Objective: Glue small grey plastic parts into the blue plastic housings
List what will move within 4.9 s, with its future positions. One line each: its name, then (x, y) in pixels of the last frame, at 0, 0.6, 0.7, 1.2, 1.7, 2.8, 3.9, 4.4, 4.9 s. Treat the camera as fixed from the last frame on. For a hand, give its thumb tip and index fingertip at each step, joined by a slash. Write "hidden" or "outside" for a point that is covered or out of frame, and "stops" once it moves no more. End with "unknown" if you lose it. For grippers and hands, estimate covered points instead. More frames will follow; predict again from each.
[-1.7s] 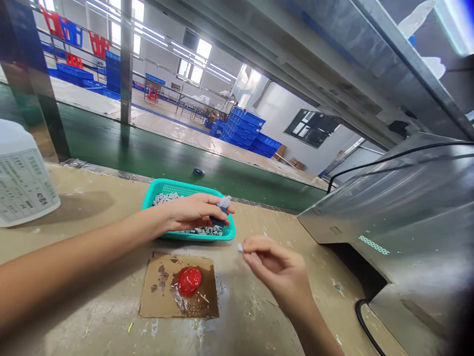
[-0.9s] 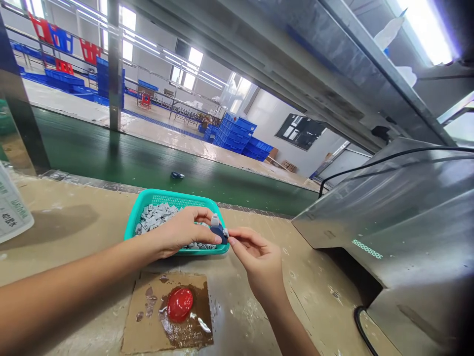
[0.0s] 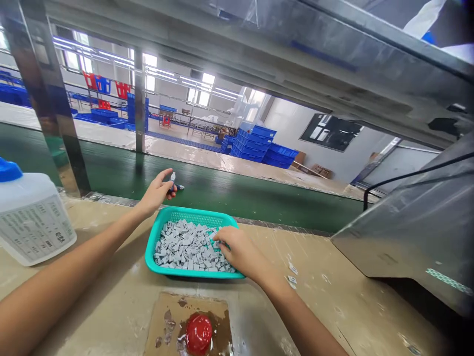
blue plastic housing with grey tip: (172, 184) (148, 185) (143, 185) (143, 185) (143, 185) (143, 185) hidden hidden hidden
blue plastic housing with grey tip: (180, 187) (182, 184) (182, 183) (183, 181) (199, 194) (211, 205) (234, 247) (230, 245) (226, 225)
small grey plastic part: hidden (222, 243) (235, 251) (251, 267) (257, 280) (228, 336) (247, 240) (238, 244) hidden
left hand: (174, 181)/(172, 169) (168, 189)/(174, 178) (172, 190)/(174, 184) (183, 180)/(183, 179) (196, 183)/(201, 183) (210, 201)/(215, 195) (239, 256)/(245, 244) (236, 253)/(235, 245) (236, 232)/(243, 227)
right hand: (223, 243)/(213, 248) (233, 245)/(227, 250) (243, 252)/(239, 258) (256, 272)/(251, 272) (259, 286)/(254, 285) (234, 336)/(227, 342) (251, 245)/(250, 238) (241, 249)/(241, 243) (239, 256)/(235, 228)

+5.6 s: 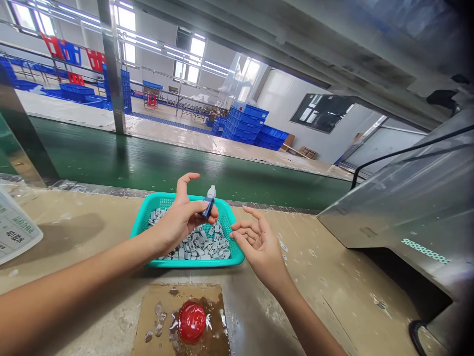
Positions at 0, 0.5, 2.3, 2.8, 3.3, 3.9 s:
blue plastic housing with grey tip: (209, 204) (211, 201) (286, 301) (293, 317) (164, 202) (129, 171)
small grey plastic part: hidden hidden (285, 319) (290, 341) hidden hidden
left hand: (210, 203)/(201, 176) (213, 203)/(206, 177) (296, 323)/(270, 271) (305, 347)/(287, 288) unknown

